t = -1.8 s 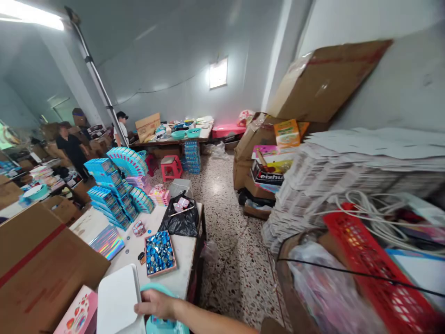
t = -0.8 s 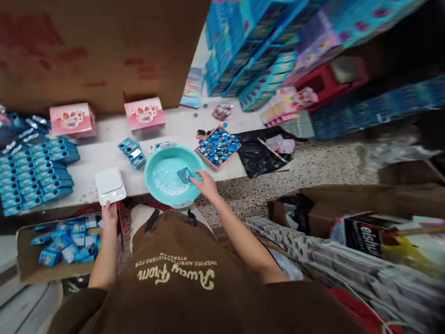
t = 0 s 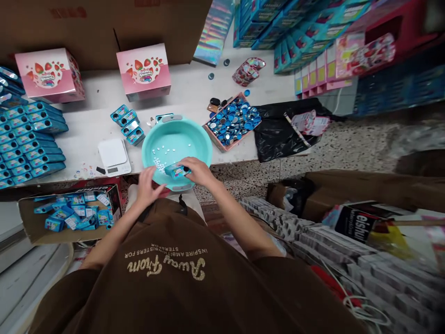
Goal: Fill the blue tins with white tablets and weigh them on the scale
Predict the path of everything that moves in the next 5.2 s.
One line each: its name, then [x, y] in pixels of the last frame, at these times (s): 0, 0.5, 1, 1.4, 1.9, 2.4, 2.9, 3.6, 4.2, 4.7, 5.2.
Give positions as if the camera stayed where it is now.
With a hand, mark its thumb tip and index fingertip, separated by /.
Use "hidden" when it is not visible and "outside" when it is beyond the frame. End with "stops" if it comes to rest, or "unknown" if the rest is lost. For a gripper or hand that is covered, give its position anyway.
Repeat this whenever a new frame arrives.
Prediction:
blue tin: [177, 171] [151, 182] [152, 169] [161, 164] [167, 166] [175, 170] [179, 169] [158, 161] [174, 166] [174, 164] [175, 162]
handful of white tablets: [161, 164] [161, 164] [161, 164] [161, 164] [161, 164] [185, 170] [188, 168] [193, 164] [206, 166] [199, 171] [198, 172]
left hand: [161, 184]/[155, 168] [157, 189]/[151, 179] [155, 173]/[149, 161] [165, 167]/[159, 162] [171, 171]/[164, 165] [180, 176]/[171, 170] [185, 177]/[176, 170] [163, 166]/[154, 154] [170, 173]/[173, 161] [172, 171]/[173, 159] [176, 170]/[174, 157]
right hand: [186, 173]/[176, 167] [169, 158]/[167, 151] [167, 177]/[166, 177] [177, 155]/[174, 148] [195, 156]/[190, 152] [182, 164]/[181, 165] [168, 158]/[167, 164] [187, 149]/[188, 157] [212, 141]/[203, 154] [209, 140]/[198, 155] [212, 139]/[200, 157]

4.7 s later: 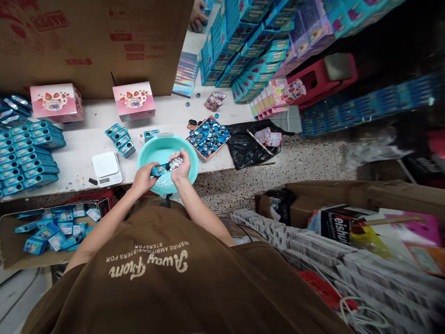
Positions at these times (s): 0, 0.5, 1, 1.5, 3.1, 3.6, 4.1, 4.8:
teal plastic basin: [168, 164] [168, 164] [168, 164] [168, 164] [179, 164] [180, 166] [174, 166] [169, 159]
blue tin: [161, 170] [162, 167] [162, 167] [163, 169] [156, 180] [168, 186] [165, 184] [147, 176]
handful of white tablets: [165, 182] [165, 182] [165, 182] [165, 182] [165, 182] hidden hidden [174, 167]
left hand: [159, 176]/[160, 165] [162, 174]/[161, 163] [163, 172]/[162, 161] [164, 175]/[162, 164] [155, 184]/[154, 179] [167, 194]/[163, 189] [165, 191]/[161, 187] [148, 183]/[147, 174]
right hand: [186, 145]/[178, 158] [187, 144]/[179, 158] [187, 145]/[175, 158] [185, 147]/[174, 159] [177, 173]/[179, 172] unknown

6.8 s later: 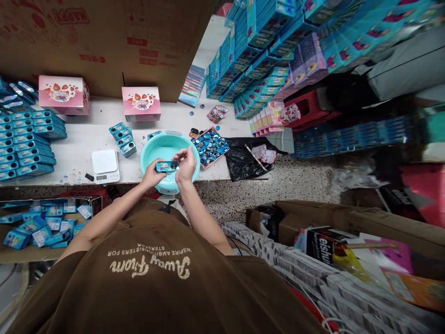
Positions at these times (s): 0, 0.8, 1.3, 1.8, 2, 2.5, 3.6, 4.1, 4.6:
blue tin: [166, 167] [169, 170] [106, 172] [94, 162] [98, 161] [104, 165] stops
left hand: [165, 175]/[167, 165] [168, 178]/[167, 169] [113, 177]/[105, 169] [101, 167]/[92, 160] [102, 167]/[94, 159] [100, 175]/[84, 167] [99, 219]/[95, 216] [149, 184]/[147, 180] [156, 184]/[152, 172]
right hand: [200, 144]/[182, 157] [185, 159]/[169, 165] [190, 171]/[182, 171] [188, 181]/[182, 185] [192, 183]/[185, 187] [191, 184]/[185, 187] [186, 213]/[181, 206] [187, 212]/[183, 206] [185, 200]/[181, 195]

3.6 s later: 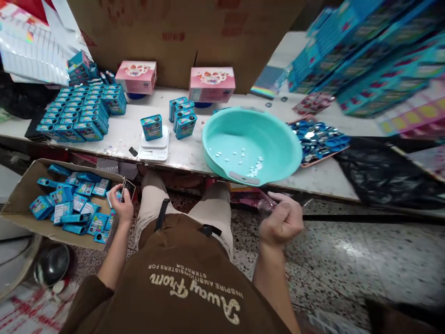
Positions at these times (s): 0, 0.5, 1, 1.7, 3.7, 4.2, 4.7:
teal plastic basin: [251, 146] [251, 146] [250, 140] [249, 121] hidden [244, 143] [244, 143]
handful of white tablets: [253, 169] [253, 169] [253, 169] hidden [235, 132] [167, 110] [163, 111]
left hand: [125, 190]/[121, 186] [205, 153]/[199, 156] [216, 156]/[210, 145] [208, 142]/[201, 123] unknown
right hand: [287, 204]/[267, 195] [286, 207]/[269, 198] [282, 179]/[267, 176] [218, 144]/[214, 145] [239, 119]/[241, 122] [165, 92]/[166, 101] [158, 84]/[158, 101]

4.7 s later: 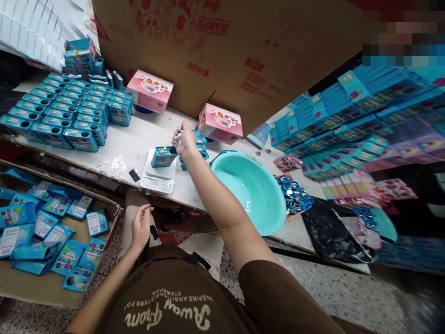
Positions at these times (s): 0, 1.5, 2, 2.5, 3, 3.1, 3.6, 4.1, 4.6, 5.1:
left hand: [148, 210]/[150, 207] [147, 210]/[149, 208] [147, 209]/[148, 208] [149, 211]/[150, 214] [148, 214]/[148, 217] [148, 214]/[148, 217] [147, 215]/[148, 218] [148, 213]/[149, 217] [139, 179]/[133, 183] [168, 150]/[163, 145]
right hand: [185, 113]/[180, 130] [183, 118]/[178, 133] [200, 111]/[188, 130] [198, 122]/[189, 129] [190, 116]/[181, 130] [189, 116]/[178, 132] [195, 124]/[179, 135] [268, 180]/[241, 181] [293, 216]/[265, 211] [321, 239]/[286, 229]

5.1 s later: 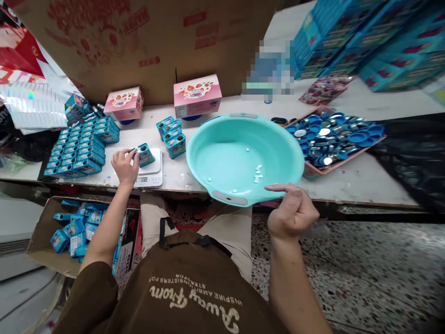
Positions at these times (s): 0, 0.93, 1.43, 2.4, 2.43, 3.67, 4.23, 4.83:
blue tin: [144, 155] [123, 149] [105, 141] hidden hidden hidden hidden hidden
blue tin: [176, 147] [176, 147] [176, 147] [154, 144] [150, 145] [143, 153] stops
left hand: [138, 154]/[136, 151] [123, 151]/[119, 144] [110, 140]/[104, 139] [156, 148]/[150, 139] [153, 150]/[147, 140] [120, 174]/[124, 178] [120, 168]/[123, 171] unknown

